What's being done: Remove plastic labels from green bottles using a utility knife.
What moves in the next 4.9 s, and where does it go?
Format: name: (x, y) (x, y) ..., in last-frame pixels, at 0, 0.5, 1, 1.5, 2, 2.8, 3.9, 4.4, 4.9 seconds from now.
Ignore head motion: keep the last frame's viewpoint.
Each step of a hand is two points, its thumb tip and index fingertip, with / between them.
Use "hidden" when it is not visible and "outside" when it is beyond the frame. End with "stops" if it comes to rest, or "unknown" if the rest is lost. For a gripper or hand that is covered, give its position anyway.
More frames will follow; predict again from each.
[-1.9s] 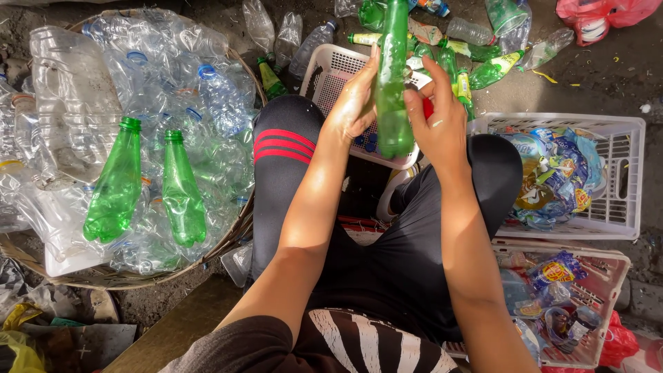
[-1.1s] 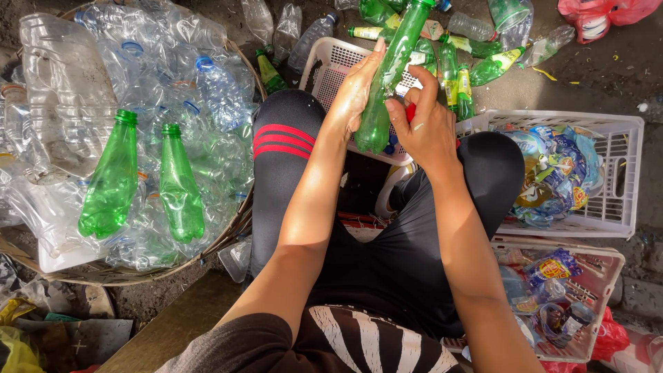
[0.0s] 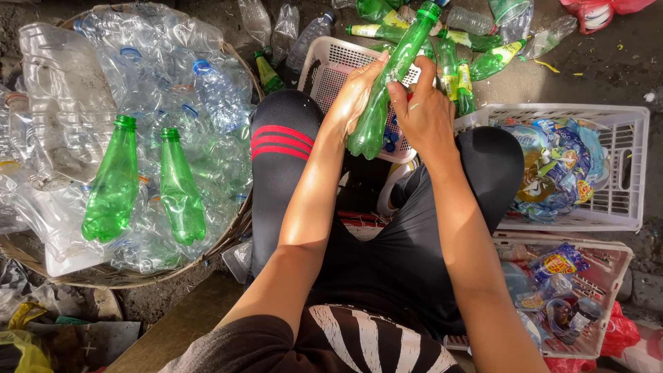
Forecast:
green plastic bottle: (390, 83) (386, 89) (393, 91) (388, 89) (394, 82) (371, 72) (428, 96) (423, 91) (407, 78)
red utility knife: hidden hidden hidden hidden (467, 125) (527, 211) (544, 157) (451, 133) (425, 109)
left hand: (380, 56)/(396, 65) (380, 63)/(394, 71) (387, 68)/(399, 79) (380, 63)/(394, 74) (387, 59)/(410, 76) (374, 51)/(393, 67) (425, 104)/(432, 69) (419, 116)/(427, 82) (402, 105)/(408, 69)
right hand: (391, 83)/(418, 60) (395, 90)/(424, 56) (408, 70)/(454, 32) (401, 75)/(445, 35) (480, 51)/(501, 43) (544, 164)/(534, 159) (527, 146)/(555, 146) (435, 135)/(453, 118) (408, 114)/(428, 106)

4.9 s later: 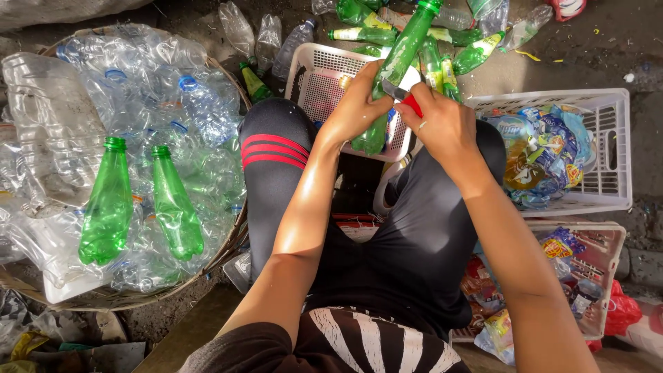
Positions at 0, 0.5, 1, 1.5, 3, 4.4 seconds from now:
green plastic bottle: (392, 75) (370, 55) (353, 28) (354, 35) (359, 45) (357, 42)
red utility knife: (412, 104) (393, 80) (371, 54) (377, 53) (381, 52) (392, 54)
left hand: (389, 102)/(391, 65) (373, 80)/(368, 45) (359, 41)/(354, 17) (361, 45)/(354, 16) (361, 50)/(362, 47) (359, 51)/(362, 38)
right hand: (396, 110)/(415, 100) (377, 80)/(395, 72) (371, 36)/(366, 64) (367, 43)/(381, 52) (378, 28)/(383, 55) (378, 42)/(390, 60)

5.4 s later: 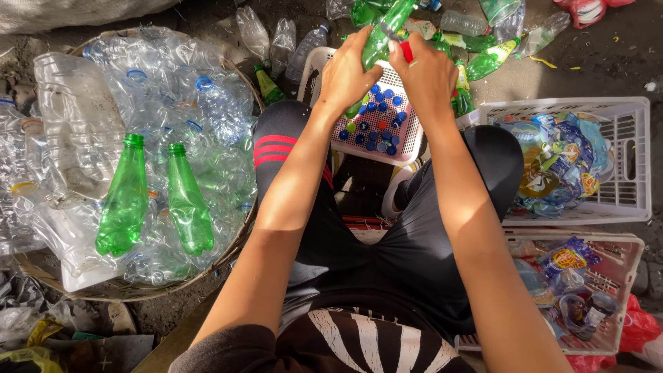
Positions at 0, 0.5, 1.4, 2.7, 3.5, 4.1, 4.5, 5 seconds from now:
green plastic bottle: (376, 48) (376, 45) (376, 42) (377, 35) (378, 45) (389, 51) (388, 54) (388, 59)
red utility knife: (407, 53) (405, 55) (420, 28) (402, 57) (428, 35) (438, 28) (420, 57) (422, 70)
left hand: (376, 71)/(368, 26) (379, 71)/(366, 26) (380, 72)/(364, 27) (360, 59)/(366, 11) (362, 59)/(363, 18) (393, 62)/(395, 47) (399, 56)/(394, 38) (395, 70)/(388, 48)
right hand: (390, 45)/(410, 52) (397, 39)/(410, 48) (420, 22)/(413, 52) (393, 43)/(412, 50) (408, 29)/(423, 44) (451, 19)/(425, 48) (422, 33)/(417, 50) (426, 29)/(418, 69)

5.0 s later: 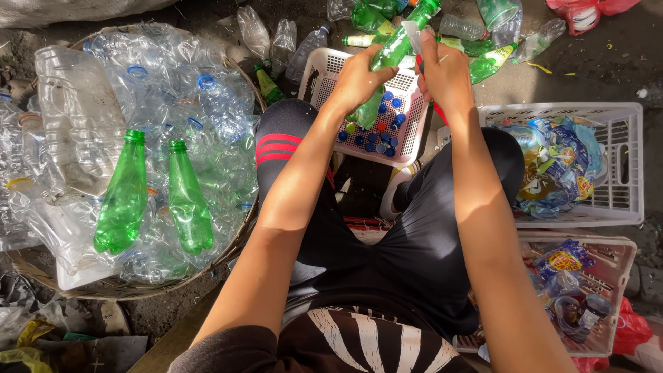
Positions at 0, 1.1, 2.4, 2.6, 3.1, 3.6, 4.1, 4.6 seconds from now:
red utility knife: (424, 70) (418, 51) stops
left hand: (396, 70)/(389, 48) (368, 29)/(378, 66) (365, 26)/(375, 70) stops
right hand: (428, 30)/(419, 69) (423, 25)/(425, 60) (417, 36)/(423, 65) stops

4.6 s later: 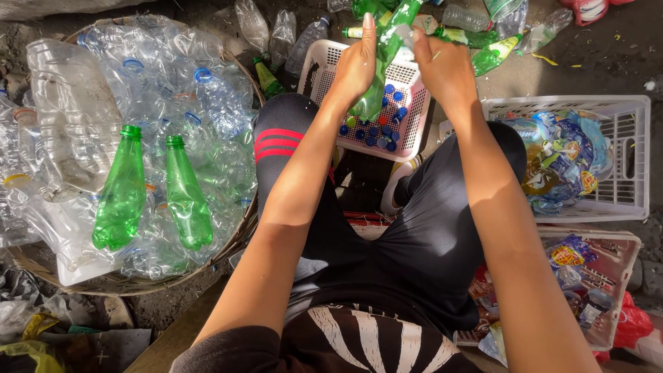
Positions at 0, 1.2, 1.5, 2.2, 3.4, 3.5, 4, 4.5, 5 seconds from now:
green plastic bottle: (386, 52) (383, 51) (387, 54) (388, 56) (389, 52) (388, 52) (402, 42) (409, 50) (408, 51)
red utility knife: (415, 48) (411, 64) (415, 55) (418, 74) (440, 29) (418, 50) (443, 29) (488, 26) (479, 25)
left hand: (366, 20)/(373, 66) (363, 18)/(374, 61) (368, 18)/(375, 64) (372, 23)/(374, 70) (375, 23)/(374, 63) (375, 21)/(380, 59) (402, 42)/(390, 25) (393, 41)/(400, 40) (393, 38)/(399, 39)
right hand: (419, 32)/(422, 56) (412, 36)/(418, 72) (413, 34)/(416, 70) (412, 41)/(418, 80) (420, 26)/(436, 37) (409, 34)/(426, 34) (409, 23)/(434, 15) (471, 1)/(469, 2) (457, 8)/(459, 14)

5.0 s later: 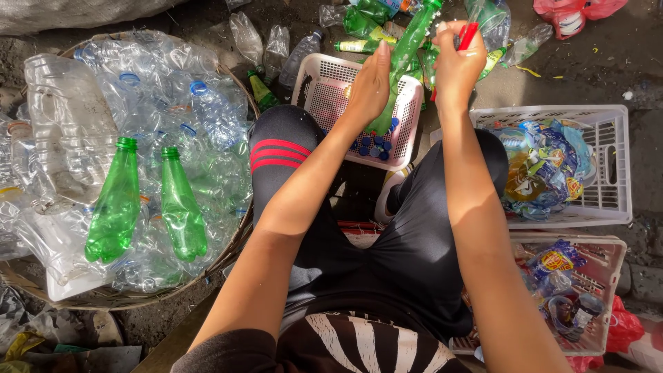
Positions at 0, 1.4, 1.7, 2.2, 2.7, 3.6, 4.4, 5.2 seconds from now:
green plastic bottle: (400, 62) (403, 57) (403, 53) (399, 54) (398, 52) (382, 55) (378, 36) (122, 174)
red utility knife: (467, 38) (467, 37) (459, 39) (469, 38) (475, 37) (469, 37) (414, 80) (394, 62)
left hand: (385, 50)/(391, 50) (395, 55)/(393, 45) (394, 53)/(393, 39) (398, 55)/(390, 37) (391, 51)/(388, 35) (340, 23)/(397, 41) (360, 31)/(359, 36) (132, 205)/(114, 192)
right hand: (446, 22)/(448, 28) (443, 24)/(443, 29) (440, 37)/(439, 40) (443, 26)/(442, 29) (452, 22)/(450, 21) (442, 27)/(447, 36) (401, 48)/(393, 60) (368, 39)/(368, 35)

